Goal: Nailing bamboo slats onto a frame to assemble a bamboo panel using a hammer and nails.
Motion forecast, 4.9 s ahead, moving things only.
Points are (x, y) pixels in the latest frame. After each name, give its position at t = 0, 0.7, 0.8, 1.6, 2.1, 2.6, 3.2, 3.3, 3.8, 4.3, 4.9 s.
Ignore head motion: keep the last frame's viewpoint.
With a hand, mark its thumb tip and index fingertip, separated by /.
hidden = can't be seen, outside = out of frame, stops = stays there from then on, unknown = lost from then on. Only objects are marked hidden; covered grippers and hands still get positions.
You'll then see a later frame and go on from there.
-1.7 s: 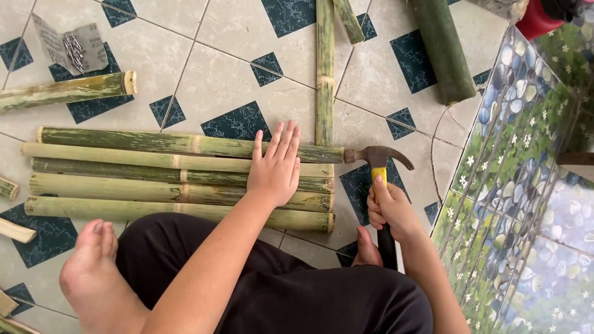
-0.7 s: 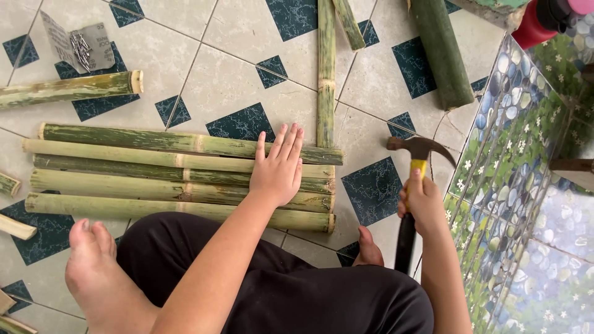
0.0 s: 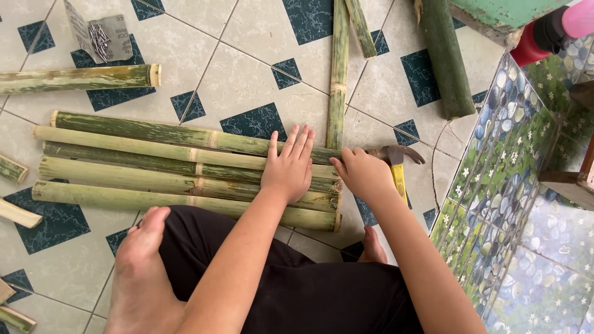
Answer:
left hand: (309, 160)/(314, 133) (311, 156)/(315, 129) (310, 156)/(315, 129) (309, 157)/(318, 137) (311, 156)/(315, 143) (311, 154)/(313, 144) (311, 154)/(313, 145) (312, 154)/(313, 144) stops
right hand: (336, 161)/(349, 164) (339, 158)/(348, 151) (343, 157)/(347, 147) (350, 154)/(350, 150) (334, 163)/(337, 151) (333, 152)/(339, 153) (336, 152)/(340, 155) (337, 152)/(341, 155) (350, 144)/(348, 137) (361, 158)/(360, 148) (337, 152)/(340, 147)

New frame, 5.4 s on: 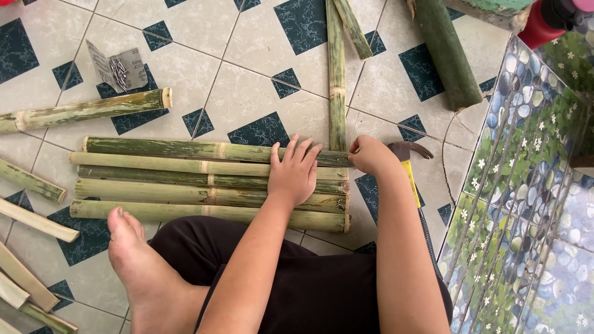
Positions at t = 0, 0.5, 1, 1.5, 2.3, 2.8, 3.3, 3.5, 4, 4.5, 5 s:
claw hammer with yellow and black handle: (412, 182) (412, 182) (412, 182) (412, 182) (412, 184) (390, 183) (388, 190) (381, 192) (387, 193) (386, 188) (378, 189)
right hand: (349, 157)/(353, 155) (351, 156)/(354, 155) (353, 159)/(353, 158) (366, 152)/(370, 144) (409, 200)/(421, 193) (384, 193)/(396, 192) (380, 199)/(387, 205) (380, 202)/(385, 200) (371, 199)/(386, 204) (386, 202)/(398, 203) (375, 200)/(385, 198)

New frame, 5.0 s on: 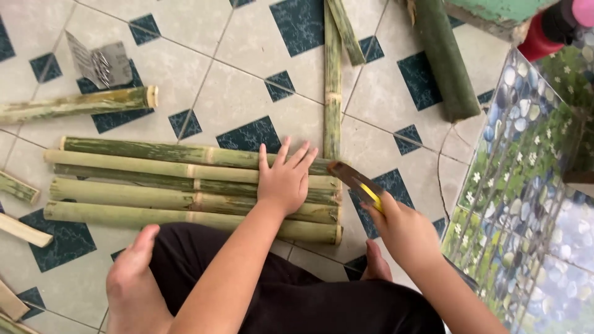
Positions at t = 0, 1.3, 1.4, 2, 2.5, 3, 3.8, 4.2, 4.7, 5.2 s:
claw hammer with yellow and black handle: (375, 199) (371, 205) (376, 205) (376, 214) (364, 228) (357, 223) (360, 207) (370, 199) (374, 197) (370, 194)
right hand: (372, 212)/(382, 210) (364, 215)/(378, 217) (371, 214)/(385, 219) (380, 221)/(387, 212) (371, 227)/(369, 220) (360, 230)/(368, 225) (361, 221)/(369, 211) (358, 207)/(374, 214) (357, 197)/(376, 210) (356, 193)/(368, 209)

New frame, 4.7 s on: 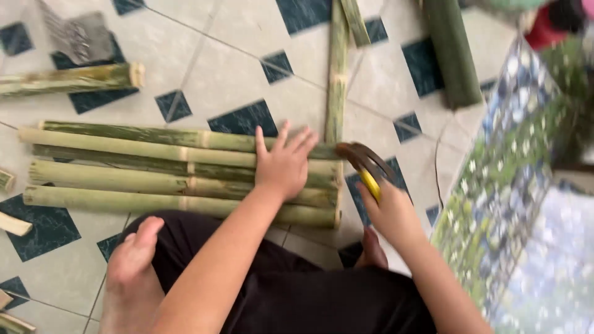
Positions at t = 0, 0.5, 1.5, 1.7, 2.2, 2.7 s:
claw hammer with yellow and black handle: (372, 186) (369, 184) (379, 183) (373, 187) (377, 173) (402, 153)
dark green streaked bamboo slat: (198, 139) (200, 139) (205, 146) (207, 148) (203, 142) (216, 140)
left hand: (303, 160)/(317, 137) (304, 156)/(317, 136) (304, 165)/(318, 142) (304, 170)/(317, 144) (303, 159)/(315, 135) (280, 154)/(291, 136)
right hand: (356, 187)/(373, 200) (356, 183)/(367, 199) (362, 187)/(374, 202) (361, 190)/(372, 202) (369, 175)/(376, 190) (400, 163)/(408, 155)

